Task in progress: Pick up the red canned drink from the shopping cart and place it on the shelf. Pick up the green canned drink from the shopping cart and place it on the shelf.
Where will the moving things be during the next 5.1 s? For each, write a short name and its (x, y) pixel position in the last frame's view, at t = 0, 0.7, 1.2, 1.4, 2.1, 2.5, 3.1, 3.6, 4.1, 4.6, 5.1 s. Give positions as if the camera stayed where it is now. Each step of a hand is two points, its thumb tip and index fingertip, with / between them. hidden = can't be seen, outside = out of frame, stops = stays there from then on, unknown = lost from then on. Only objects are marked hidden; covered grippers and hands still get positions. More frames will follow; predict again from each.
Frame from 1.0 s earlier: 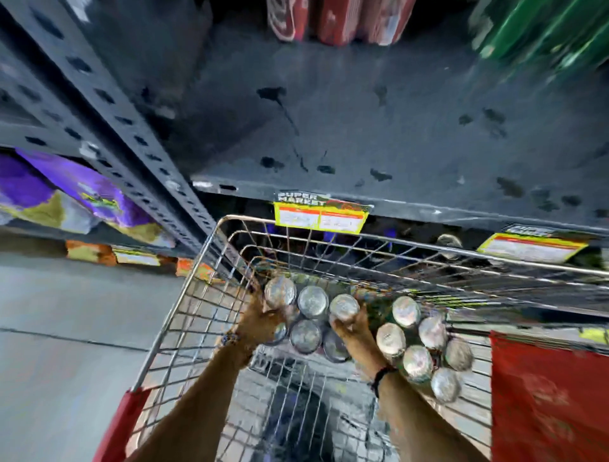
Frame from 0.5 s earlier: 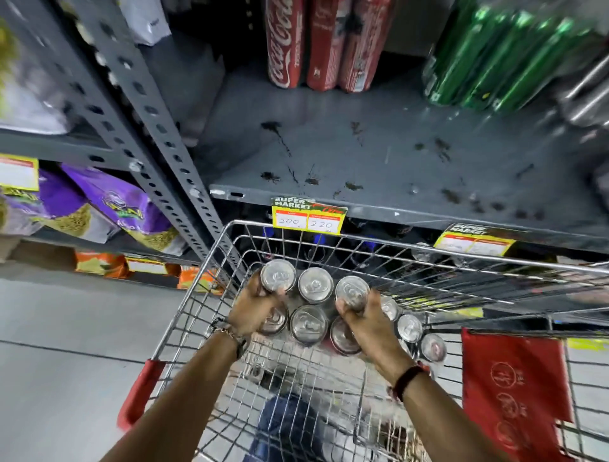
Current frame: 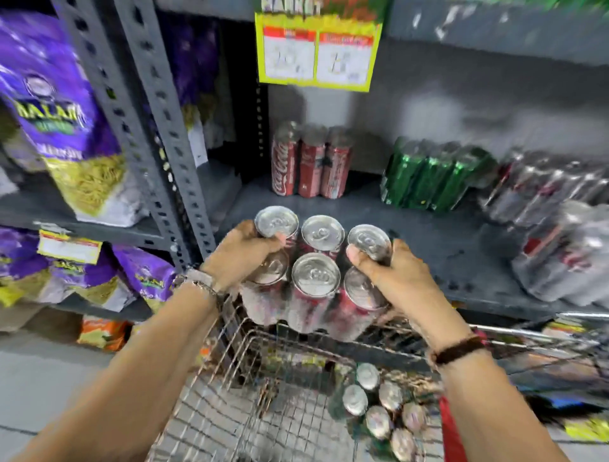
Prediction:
red six-pack of cans: (316, 271) (290, 203) (285, 203) stops
green six-pack of cans: (381, 412) (381, 412) (381, 412) (382, 401) (389, 380) (455, 294) (438, 216) (432, 220) (451, 234) (451, 234) (458, 233)
left hand: (281, 237)/(282, 231) (267, 172)/(259, 171) (356, 346)/(333, 333) (364, 377)/(344, 353) (369, 364)/(351, 349) (427, 266)/(400, 281) (422, 181)/(391, 186) (390, 250)/(376, 219) (411, 275)/(391, 251) (410, 274)/(391, 250) (294, 255)/(262, 239)
right hand: (349, 245)/(374, 251) (312, 171)/(323, 178) (401, 378)/(404, 379) (393, 412)/(406, 417) (407, 385)/(421, 385) (477, 293)/(488, 294) (463, 196)/(471, 204) (433, 270)/(457, 255) (452, 284)/(473, 261) (455, 282)/(473, 260) (357, 265)/(363, 244)

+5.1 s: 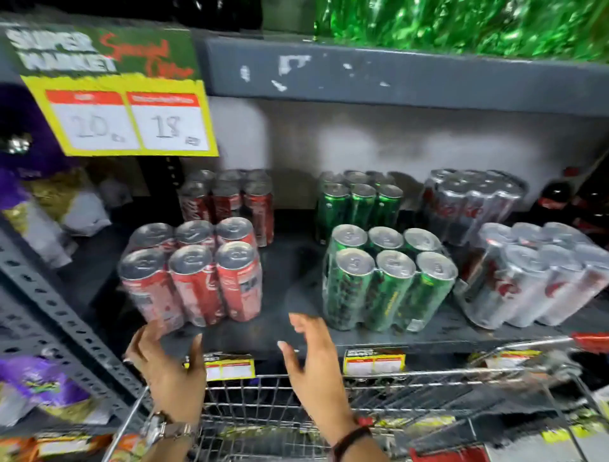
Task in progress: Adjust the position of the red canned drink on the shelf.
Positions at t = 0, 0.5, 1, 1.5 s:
red six-pack of cans: (193, 270) (201, 272) (207, 278) (211, 279)
left hand: (205, 335)/(162, 323) (180, 329)/(151, 314) (181, 340)/(159, 309) (183, 340)/(161, 313)
right hand: (277, 339)/(283, 311) (227, 322)/(250, 300) (228, 332)/(253, 304) (229, 334)/(254, 307)

